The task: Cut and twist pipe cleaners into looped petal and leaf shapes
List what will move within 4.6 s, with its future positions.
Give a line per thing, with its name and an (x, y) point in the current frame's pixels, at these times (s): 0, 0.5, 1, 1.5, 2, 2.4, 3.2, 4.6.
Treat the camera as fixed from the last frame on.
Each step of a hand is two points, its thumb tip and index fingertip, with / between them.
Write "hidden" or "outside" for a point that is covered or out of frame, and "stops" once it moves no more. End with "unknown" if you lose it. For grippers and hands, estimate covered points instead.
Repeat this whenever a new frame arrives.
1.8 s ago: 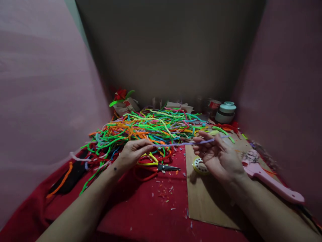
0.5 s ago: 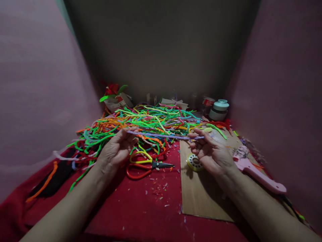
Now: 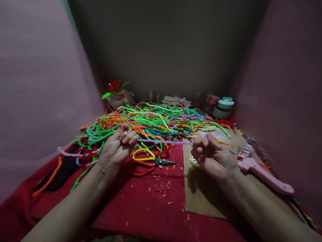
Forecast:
light purple pipe cleaner: (165, 142) (167, 139) (171, 152) (182, 148) (183, 148) (179, 140) (178, 149) (174, 143)
left hand: (124, 127)/(125, 128) (127, 125)/(131, 124) (161, 134)/(167, 139) (177, 141)/(176, 142) (183, 143)/(186, 145) (188, 145)/(184, 153) (179, 140)/(181, 145) (182, 145)/(176, 154)
right hand: (207, 135)/(208, 145) (209, 130)/(212, 143) (209, 132)/(205, 129) (192, 144)/(189, 137) (187, 145)/(183, 150) (181, 157)/(182, 167) (181, 156)/(178, 154) (179, 159)/(177, 165)

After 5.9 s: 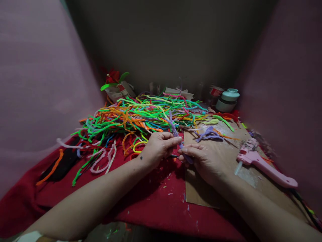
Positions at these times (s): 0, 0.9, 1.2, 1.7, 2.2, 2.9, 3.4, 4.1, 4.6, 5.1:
light purple pipe cleaner: (179, 140) (182, 145) (184, 146) (181, 154) (185, 145) (179, 145) (182, 155) (182, 160) (183, 161) (184, 158)
left hand: (183, 138)/(175, 148) (181, 147)/(188, 146) (176, 152)/(176, 155) (181, 152)/(176, 158) (186, 150)/(179, 157) (178, 143)/(174, 149) (180, 148)/(177, 154) (182, 147)/(179, 152) (183, 146)/(180, 153) (183, 143)/(181, 146)
right hand: (182, 151)/(182, 155) (186, 151)/(189, 157) (183, 155)/(186, 163) (187, 158)/(183, 163) (186, 156)/(184, 164) (181, 152)/(177, 156) (184, 151)/(182, 157) (179, 157)/(178, 161) (175, 157)/(177, 163) (179, 152)/(179, 155)

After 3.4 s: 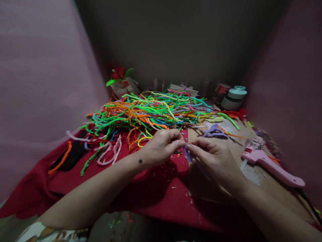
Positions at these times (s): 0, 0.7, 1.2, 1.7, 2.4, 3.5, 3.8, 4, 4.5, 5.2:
light purple pipe cleaner: (187, 150) (186, 155) (188, 156) (188, 153) (196, 143) (199, 139) (198, 139) (196, 140) (191, 140) (191, 141)
left hand: (185, 143)/(181, 149) (187, 142)/(184, 146) (187, 141)/(185, 148) (188, 138)/(186, 141) (199, 159)/(195, 158) (193, 152)/(197, 153) (191, 151)/(198, 152) (189, 151)/(195, 153) (186, 147)/(184, 149) (188, 156)/(186, 154)
right hand: (189, 146)/(187, 152) (184, 151)/(182, 156) (180, 151)/(182, 157) (184, 147)/(183, 149) (194, 138)/(197, 140) (197, 136)/(201, 140) (197, 138)/(200, 142) (195, 142)/(199, 146) (192, 148)/(193, 151) (190, 147)/(192, 153)

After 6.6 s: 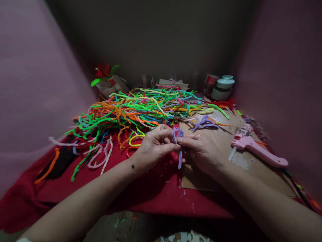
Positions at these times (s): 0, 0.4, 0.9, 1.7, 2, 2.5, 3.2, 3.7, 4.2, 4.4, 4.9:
light purple pipe cleaner: (178, 138) (179, 135) (180, 138) (181, 139) (178, 137) (177, 131) (178, 130) (179, 132) (178, 139) (179, 141) (178, 142)
left hand: (180, 146)/(177, 146) (178, 145)/(177, 141) (178, 153)/(178, 147) (178, 140)/(176, 141) (178, 139)/(174, 142) (174, 137)/(172, 137) (174, 141)/(176, 139) (175, 144)/(180, 139) (179, 145)/(180, 148) (179, 146)/(178, 149) (174, 152)/(174, 157)
right hand: (176, 140)/(177, 148) (178, 136)/(178, 136) (179, 136)/(179, 137) (179, 137)/(178, 138) (177, 140)/(176, 139) (178, 137)/(183, 136) (180, 134)/(187, 138) (177, 138)/(181, 142) (181, 130)/(180, 135) (181, 130)/(182, 136) (180, 132)/(184, 137)

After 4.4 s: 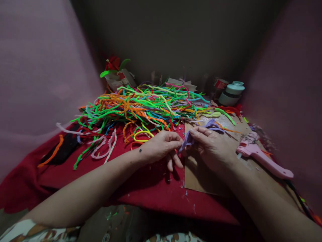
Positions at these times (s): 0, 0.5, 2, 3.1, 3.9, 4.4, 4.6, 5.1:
light purple pipe cleaner: (186, 141) (185, 142) (180, 143) (178, 148) (176, 144) (176, 136) (176, 132) (180, 138)
left hand: (185, 145)/(184, 148) (180, 151)/(179, 156) (181, 140)/(184, 138) (177, 142)/(179, 144) (180, 139)/(175, 143) (180, 134)/(174, 137) (179, 136)/(175, 140) (182, 141)/(177, 141)
right hand: (190, 130)/(191, 136) (189, 131)/(191, 137) (179, 143)/(180, 153) (174, 154)/(178, 156) (178, 144)/(176, 150) (176, 140)/(179, 144) (176, 138)/(178, 141) (178, 145)/(179, 143)

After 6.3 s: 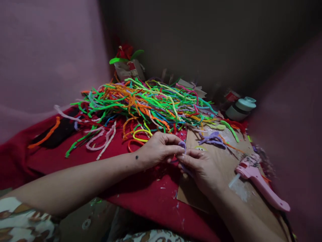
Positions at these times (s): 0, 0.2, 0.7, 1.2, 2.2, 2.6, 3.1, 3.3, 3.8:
light purple pipe cleaner: (184, 151) (181, 153) (182, 152) (187, 146) (189, 143) (186, 150) (185, 152) (187, 143) (199, 136)
left hand: (186, 151)/(186, 152) (186, 153)/(183, 157) (184, 142)/(182, 147) (186, 154)/(180, 154) (190, 151)/(185, 152) (186, 153)/(182, 158) (186, 153)/(178, 156) (181, 139)/(177, 141) (150, 146)/(148, 146)
right hand: (177, 156)/(179, 162) (175, 160)/(176, 163) (178, 154)/(182, 160) (183, 150)/(183, 152) (189, 146)/(191, 149) (187, 150)/(188, 155) (187, 154)/(187, 157) (192, 146)/(192, 151) (201, 142)/(203, 145)

